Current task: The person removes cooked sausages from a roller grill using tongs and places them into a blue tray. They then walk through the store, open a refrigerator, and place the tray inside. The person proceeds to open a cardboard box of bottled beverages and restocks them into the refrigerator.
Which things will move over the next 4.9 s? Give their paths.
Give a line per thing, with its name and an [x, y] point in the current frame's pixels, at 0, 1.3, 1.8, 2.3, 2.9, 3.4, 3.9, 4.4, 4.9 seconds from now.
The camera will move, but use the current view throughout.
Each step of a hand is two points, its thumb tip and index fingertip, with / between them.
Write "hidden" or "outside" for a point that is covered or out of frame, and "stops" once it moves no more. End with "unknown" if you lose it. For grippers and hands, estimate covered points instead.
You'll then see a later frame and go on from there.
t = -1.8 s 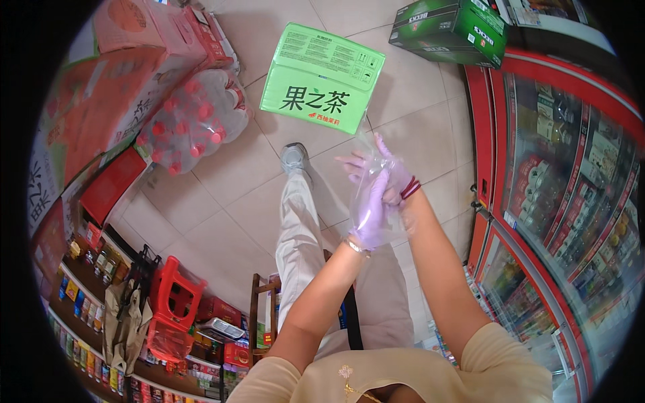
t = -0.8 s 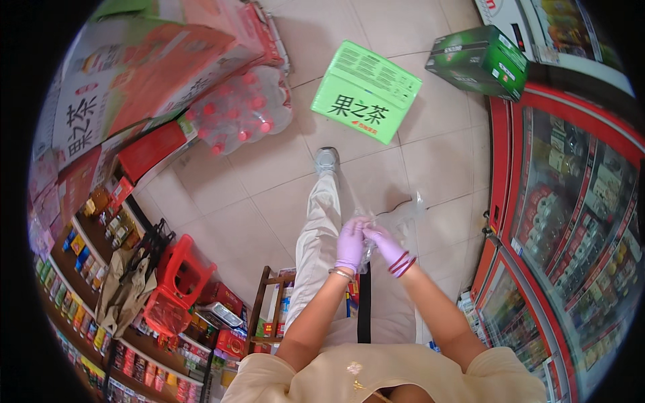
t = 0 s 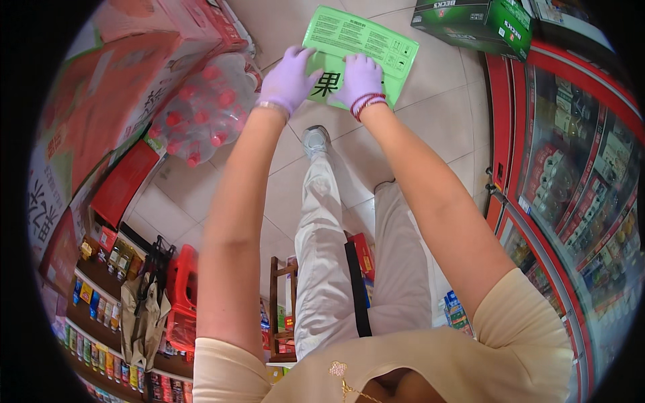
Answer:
green cardboard box of tea: [355, 60] [350, 77] [347, 77] [351, 73] [364, 62] [367, 66] [354, 76] [350, 59] [350, 59]
strip of clear packing tape: hidden hidden hidden [310, 140] [288, 137] [273, 69] [279, 85] [286, 105] [288, 118]
grapefruit tea bottle: hidden hidden hidden hidden [447, 56] [447, 56] [447, 56] [386, 65] [404, 66]
left hand: [312, 72]/[313, 55] [336, 83]/[278, 77] [322, 84]/[279, 94] [335, 86]/[284, 86] [343, 82]/[335, 52] [325, 71]/[319, 63] [305, 60]/[280, 48] [306, 118]/[304, 103] [317, 136]/[313, 116]
right hand: [333, 94]/[351, 59] [382, 63]/[356, 67] [383, 57]/[357, 52] [355, 18]/[359, 22] [371, 48]/[383, 54] [410, 74]/[414, 69] [347, 29]/[380, 32] [358, 29]/[381, 41] [360, 86]/[384, 78]

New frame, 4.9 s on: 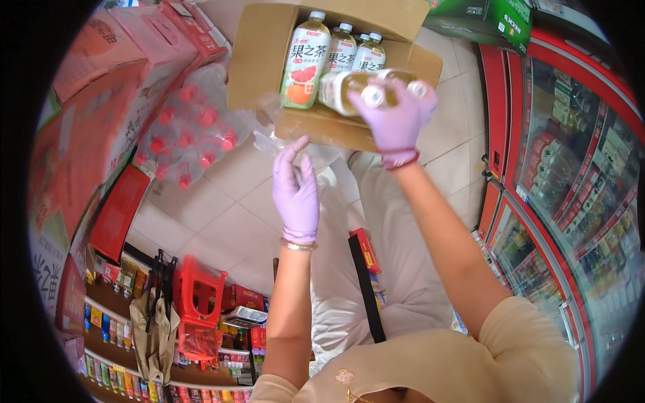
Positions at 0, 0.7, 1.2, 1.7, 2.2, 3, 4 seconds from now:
strip of clear packing tape: [277, 141] [262, 123] hidden hidden hidden hidden hidden
grapefruit tea bottle: [348, 93] [340, 101] [363, 223] [381, 374] [357, 369] outside hidden
grapefruit tea bottle: [401, 89] [416, 83] [426, 182] [452, 353] [409, 343] outside outside
grapefruit tea bottle: [305, 61] [305, 61] [305, 61] [305, 61] [314, 58] [510, 313] [531, 360]
left hand: [309, 157]/[303, 137] [337, 128]/[312, 89] [413, 112]/[414, 114] [435, 311]/[436, 312] [411, 308]/[415, 318] outside [549, 347]/[541, 336]
right hand: [351, 97]/[375, 86] [353, 113]/[338, 113] [407, 267]/[381, 277] [371, 350]/[344, 342] [300, 46]/[321, 48] [509, 316]/[518, 291] [568, 354]/[574, 347]

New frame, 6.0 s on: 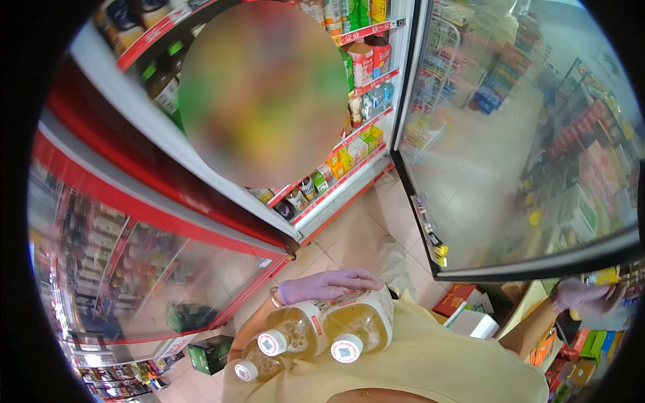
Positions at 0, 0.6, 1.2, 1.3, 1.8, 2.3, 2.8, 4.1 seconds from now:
grapefruit tea bottle: [257, 361] [336, 210] [342, 235] [343, 238] [346, 250] [341, 241] [341, 245] [342, 250]
grapefruit tea bottle: [297, 330] [348, 200] [351, 224] [351, 228] [354, 229] [346, 213] [344, 187] [321, 135]
grapefruit tea bottle: [360, 324] [377, 184] [341, 153] [334, 144] [312, 121] [314, 128] [314, 128] hidden
glass refrigerator door: [519, 151] [389, 131] stops
left hand: [346, 297]/[379, 287] [366, 173]/[383, 173] [354, 203]/[363, 198] [354, 203]/[364, 199] [357, 207]/[366, 205] [349, 198]/[358, 198] [321, 202]/[329, 200] [336, 202]/[344, 204]
right hand: [601, 277]/[611, 268] [378, 195]/[357, 183] [353, 160]/[346, 150] [339, 146]/[335, 138] [304, 103]/[301, 98] [346, 210]/[331, 193] [344, 193]/[338, 184] [314, 117]/[312, 109]

